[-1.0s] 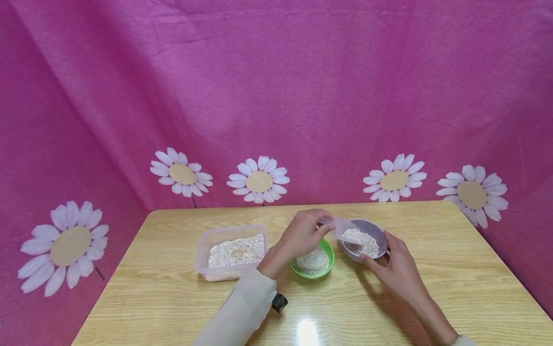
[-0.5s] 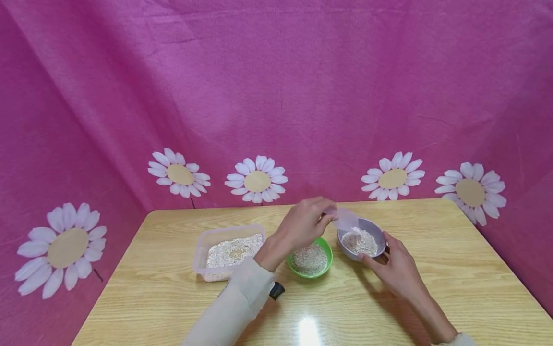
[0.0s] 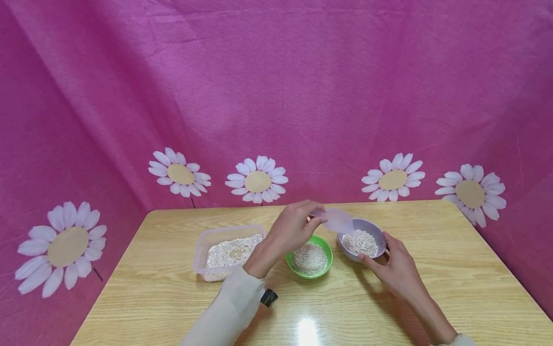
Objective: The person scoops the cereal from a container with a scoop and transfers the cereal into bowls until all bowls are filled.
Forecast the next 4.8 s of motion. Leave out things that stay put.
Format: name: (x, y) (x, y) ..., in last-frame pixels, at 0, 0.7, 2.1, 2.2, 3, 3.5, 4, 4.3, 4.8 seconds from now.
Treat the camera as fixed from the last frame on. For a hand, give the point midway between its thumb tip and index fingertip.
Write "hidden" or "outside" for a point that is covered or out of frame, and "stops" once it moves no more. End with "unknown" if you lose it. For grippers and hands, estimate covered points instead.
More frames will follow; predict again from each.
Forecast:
translucent plastic scoop: (334, 221) (278, 223) (209, 236) (210, 236) (242, 240) (241, 239) (226, 232) (220, 229) (243, 227)
left hand: (327, 214) (268, 220) (208, 231) (209, 233) (238, 236) (235, 233) (218, 227) (212, 226) (234, 223)
right hand: (372, 240) (337, 229) (264, 245) (263, 246) (262, 245) (262, 244) (267, 239) (271, 236) (299, 234)

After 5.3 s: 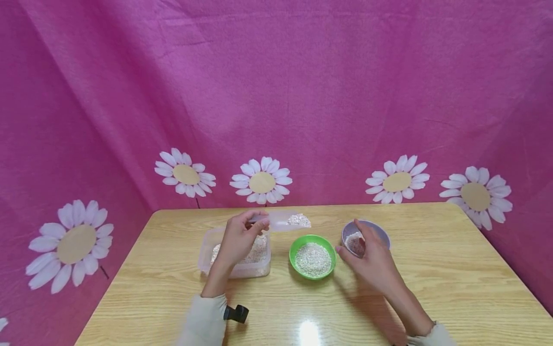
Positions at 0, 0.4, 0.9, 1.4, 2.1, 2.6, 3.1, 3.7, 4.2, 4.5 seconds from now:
translucent plastic scoop: (283, 222) (315, 216) (340, 226) (349, 230) (338, 220) (291, 217) (240, 228) (213, 241) (207, 246) (216, 251)
left hand: (273, 216) (304, 212) (331, 220) (344, 222) (332, 212) (283, 212) (237, 224) (208, 236) (206, 239) (215, 245)
right hand: (347, 230) (377, 233) (378, 240) (377, 241) (378, 239) (351, 233) (311, 238) (273, 249) (265, 251) (264, 251)

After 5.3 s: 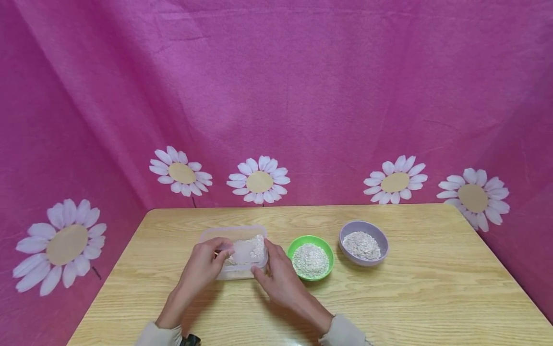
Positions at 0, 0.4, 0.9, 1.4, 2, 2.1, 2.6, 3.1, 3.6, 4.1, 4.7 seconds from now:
translucent plastic scoop: (245, 251) (244, 247) (236, 241) (225, 235) (265, 225) (274, 224) (310, 223) (333, 226) (344, 225) (339, 220) (289, 218)
left hand: (239, 246) (237, 242) (225, 238) (214, 234) (254, 222) (262, 221) (298, 217) (324, 219) (339, 218) (333, 214) (279, 214)
right hand: (263, 247) (264, 248) (267, 244) (285, 238) (321, 232) (328, 231) (359, 231) (373, 238) (373, 242) (372, 242) (354, 233)

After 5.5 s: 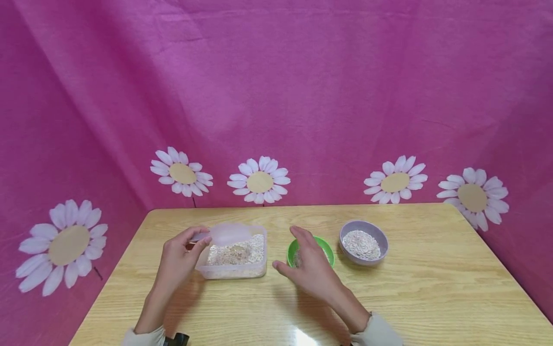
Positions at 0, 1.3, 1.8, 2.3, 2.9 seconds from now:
translucent plastic scoop: (226, 235) (215, 258) stops
left hand: (217, 233) (208, 251) (207, 251) (200, 239) (196, 238)
right hand: (286, 241) (263, 247) (265, 251) (331, 244) (410, 252)

